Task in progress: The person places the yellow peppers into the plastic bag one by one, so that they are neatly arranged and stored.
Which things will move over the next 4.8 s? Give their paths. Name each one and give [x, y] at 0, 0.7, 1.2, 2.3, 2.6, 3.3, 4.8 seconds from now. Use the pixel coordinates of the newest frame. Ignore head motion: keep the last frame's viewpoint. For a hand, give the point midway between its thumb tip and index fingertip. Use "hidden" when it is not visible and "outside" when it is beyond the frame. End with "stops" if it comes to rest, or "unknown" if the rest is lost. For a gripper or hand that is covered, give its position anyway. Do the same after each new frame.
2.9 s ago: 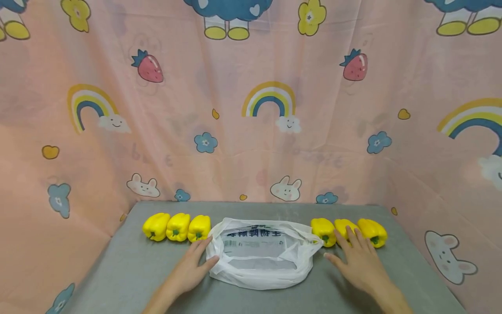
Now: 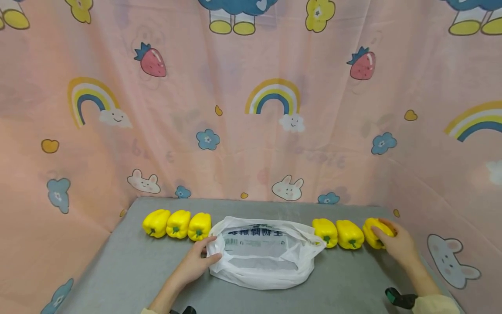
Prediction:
yellow bell pepper: [378, 233] [371, 222] [348, 216] [302, 217] [289, 219] [260, 223] [235, 232]
right hand: [382, 221] [375, 211] [352, 205] [305, 207] [292, 210] [264, 212] [240, 224]

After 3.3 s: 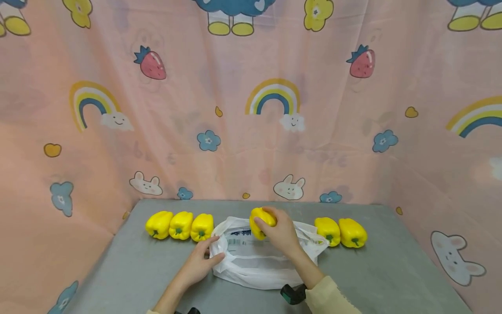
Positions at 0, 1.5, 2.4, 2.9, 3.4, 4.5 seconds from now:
yellow bell pepper: [263, 223] [238, 232] stops
right hand: [266, 212] [242, 224] [249, 224] [266, 222] [292, 218] [341, 210]

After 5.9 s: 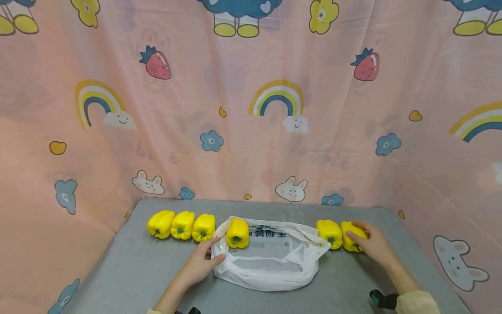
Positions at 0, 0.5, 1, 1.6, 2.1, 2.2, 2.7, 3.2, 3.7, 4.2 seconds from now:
yellow bell pepper: [354, 236] [355, 237] [358, 233] [356, 223] [342, 218] [339, 217] [320, 216] [303, 216] [287, 216] [274, 220]
right hand: [355, 225] [356, 226] [360, 222] [358, 214] [344, 210] [340, 209] [322, 207] [306, 208] [290, 208] [277, 212]

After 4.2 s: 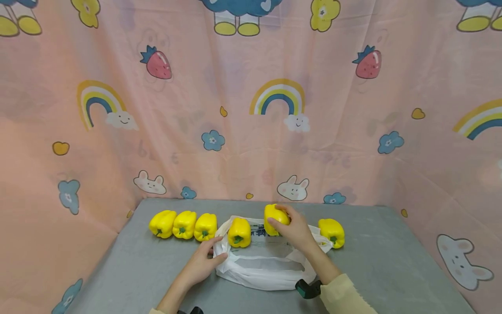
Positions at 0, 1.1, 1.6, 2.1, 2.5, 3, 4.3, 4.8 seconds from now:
yellow bell pepper: [276, 220] [263, 230] stops
right hand: [278, 212] [265, 222] [263, 223] [267, 222] [273, 223] [298, 216] [340, 220] [334, 222]

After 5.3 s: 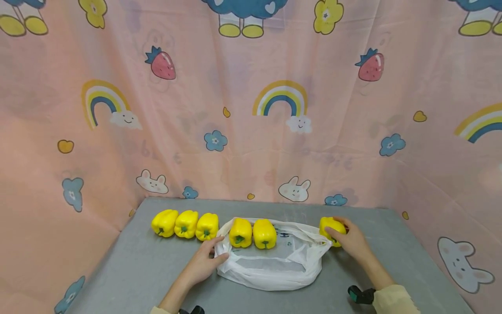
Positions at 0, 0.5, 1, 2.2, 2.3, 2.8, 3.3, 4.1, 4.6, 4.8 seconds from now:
yellow bell pepper: [333, 231] [335, 223] [326, 217] [294, 227] [292, 228] [289, 233] stops
right hand: [336, 221] [340, 213] [332, 208] [299, 218] [297, 219] [293, 224] [291, 226] [302, 225] [317, 229] [318, 232]

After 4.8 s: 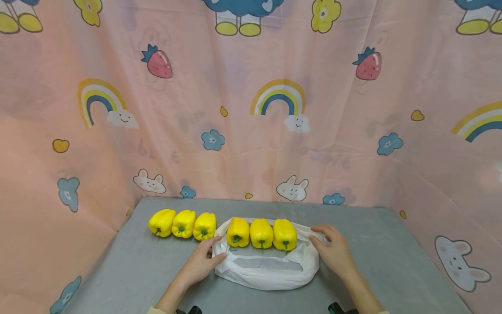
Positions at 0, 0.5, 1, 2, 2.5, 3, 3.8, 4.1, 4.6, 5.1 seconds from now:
yellow bell pepper: [205, 226] [205, 226] [205, 226] [205, 226] [205, 226] [206, 227] [209, 227] [209, 228] [210, 225] [212, 217]
left hand: [233, 244] [233, 244] [233, 244] [225, 237] [213, 220] [215, 218] [222, 218] [222, 220] [223, 220] [224, 213]
right hand: [316, 231] [314, 240] [311, 246] stops

